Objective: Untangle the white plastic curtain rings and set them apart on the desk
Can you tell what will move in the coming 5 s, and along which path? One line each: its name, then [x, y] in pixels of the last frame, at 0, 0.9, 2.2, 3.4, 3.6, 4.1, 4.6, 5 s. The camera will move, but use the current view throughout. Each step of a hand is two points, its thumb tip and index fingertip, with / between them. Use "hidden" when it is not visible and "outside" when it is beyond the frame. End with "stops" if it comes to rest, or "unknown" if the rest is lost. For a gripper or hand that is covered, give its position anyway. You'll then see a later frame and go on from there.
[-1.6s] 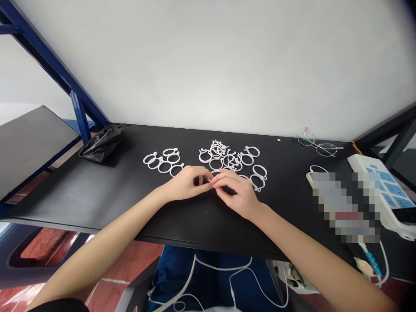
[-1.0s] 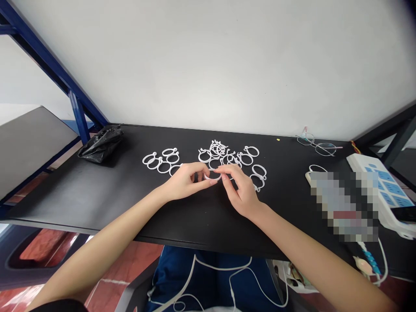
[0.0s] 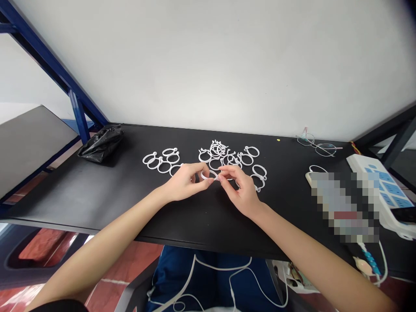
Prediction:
white plastic curtain ring: [209, 175] [207, 179] [206, 180] [206, 182] [206, 183] [204, 185] [196, 173] [192, 169]
left hand: [213, 180]/[207, 180] [217, 182]/[212, 183] [216, 182]/[212, 186] [216, 182]/[212, 187] [216, 185]/[213, 189] [210, 194]/[208, 193] [202, 176]/[202, 175] [198, 172]/[200, 170]
right hand: [221, 178]/[219, 171] [220, 179]/[222, 186] [220, 181]/[223, 191] [218, 181]/[222, 192] [217, 182]/[223, 192] [214, 184]/[220, 190] [222, 179]/[215, 177] [220, 181]/[214, 181]

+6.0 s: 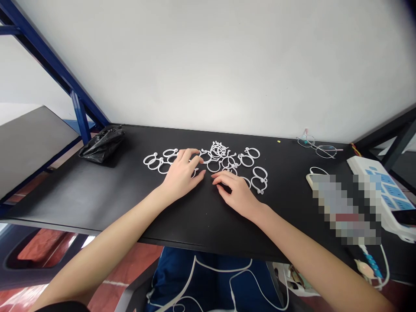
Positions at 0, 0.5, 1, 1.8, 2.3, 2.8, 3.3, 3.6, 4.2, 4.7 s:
white plastic curtain ring: [214, 166] [214, 166] [213, 167] [213, 169] [212, 174] [211, 177] [210, 178] [210, 178] [214, 179] [209, 176]
left hand: [203, 170]/[203, 165] [213, 185]/[217, 176] [214, 188]/[218, 181] [214, 185]/[216, 182] [205, 178]/[210, 182] [212, 184]/[211, 181] [211, 186]/[209, 185] [208, 187]/[206, 187] [206, 185]/[204, 192] [209, 183]/[211, 181]
right hand: [221, 184]/[213, 187] [218, 185]/[213, 188] [219, 182]/[215, 186] [218, 183]/[214, 184] [219, 183]/[215, 185] [220, 183]/[217, 186] [219, 184]/[215, 187] [220, 182]/[216, 185] [225, 178]/[218, 176] [220, 181]/[217, 182]

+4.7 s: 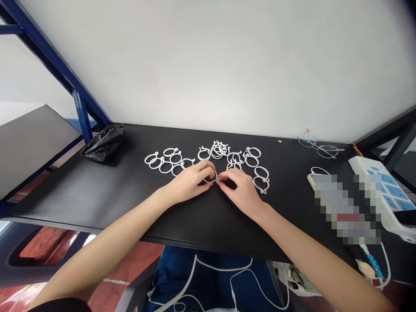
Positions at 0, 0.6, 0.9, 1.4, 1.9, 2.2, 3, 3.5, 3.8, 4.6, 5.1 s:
white plastic curtain ring: [211, 175] [210, 175] [210, 175] [208, 176] [206, 178] [204, 178] stops
left hand: [210, 182]/[212, 180] [214, 181]/[219, 172] [215, 181]/[219, 173] [219, 185]/[215, 173] [219, 186]/[211, 177] [218, 183]/[211, 180] [218, 185]/[210, 184] [218, 185]/[210, 184] [218, 185]/[210, 184] [216, 189]/[209, 180] [213, 184]/[210, 176]
right hand: [221, 181]/[218, 181] [220, 178]/[217, 179] [220, 178]/[215, 179] [220, 178]/[215, 179] [219, 182]/[216, 182] [219, 182]/[218, 189] [215, 186]/[217, 196] [216, 187]/[220, 197] [216, 186]/[220, 198] [222, 177]/[219, 177] [227, 178]/[218, 179]

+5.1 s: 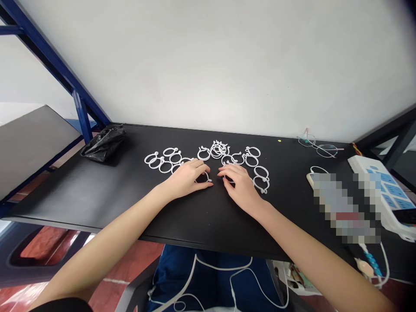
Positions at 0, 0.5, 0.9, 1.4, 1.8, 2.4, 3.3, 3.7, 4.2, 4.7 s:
white plastic curtain ring: [229, 174] [228, 174] [227, 173] [214, 175] [212, 181] [213, 183] [213, 182] [214, 180] [213, 180] [211, 177]
left hand: [212, 184]/[210, 176] [210, 178]/[207, 172] [210, 179]/[208, 175] [213, 178]/[215, 169] [211, 176]/[213, 177] [212, 179]/[214, 180] [211, 181]/[219, 178] [218, 188]/[221, 178] [217, 187]/[220, 179] [217, 184]/[219, 171]
right hand: [227, 177]/[217, 178] [229, 177]/[219, 181] [231, 174]/[221, 178] [219, 186]/[212, 197] [217, 192]/[212, 203] [218, 188]/[216, 184] [217, 181]/[218, 182] [218, 180]/[220, 180] stops

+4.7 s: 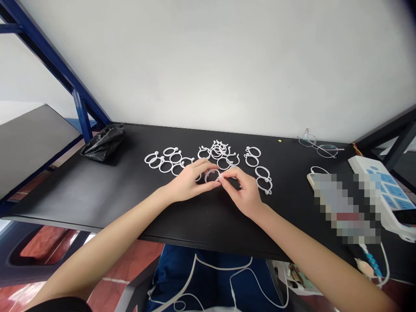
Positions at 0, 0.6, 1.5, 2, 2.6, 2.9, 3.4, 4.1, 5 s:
white plastic curtain ring: [212, 177] [209, 177] [207, 180] [207, 180] [208, 178] [205, 176] [202, 174] stops
white plastic curtain ring: [235, 172] [235, 172] [235, 172] [235, 172] [235, 172] [233, 174] [229, 176] [223, 176] [216, 174]
left hand: [218, 184]/[220, 171] [218, 181]/[213, 176] [217, 183]/[212, 182] [218, 183]/[212, 182] [218, 183]/[213, 179] [214, 184]/[210, 173] [209, 178]/[209, 170] [215, 184]/[216, 173] [214, 179]/[216, 179]
right hand: [222, 179]/[221, 179] [220, 180]/[217, 187] [220, 185]/[225, 196] [220, 184]/[224, 196] [222, 181]/[223, 193] [221, 176]/[222, 182] [224, 181]/[219, 176] [224, 180]/[219, 179] [220, 179]/[218, 179]

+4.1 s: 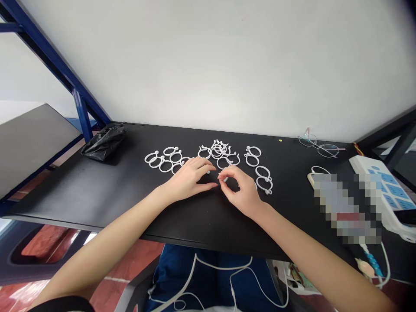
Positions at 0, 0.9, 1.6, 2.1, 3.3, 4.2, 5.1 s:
white plastic curtain ring: [223, 176] [216, 173] [216, 176] [211, 174] [205, 175] stops
right hand: [224, 180]/[219, 179] [220, 179]/[218, 179] [222, 180]/[221, 182] [222, 175]/[218, 175] [217, 182]/[218, 192] [218, 181]/[217, 184] [221, 179]/[222, 188]

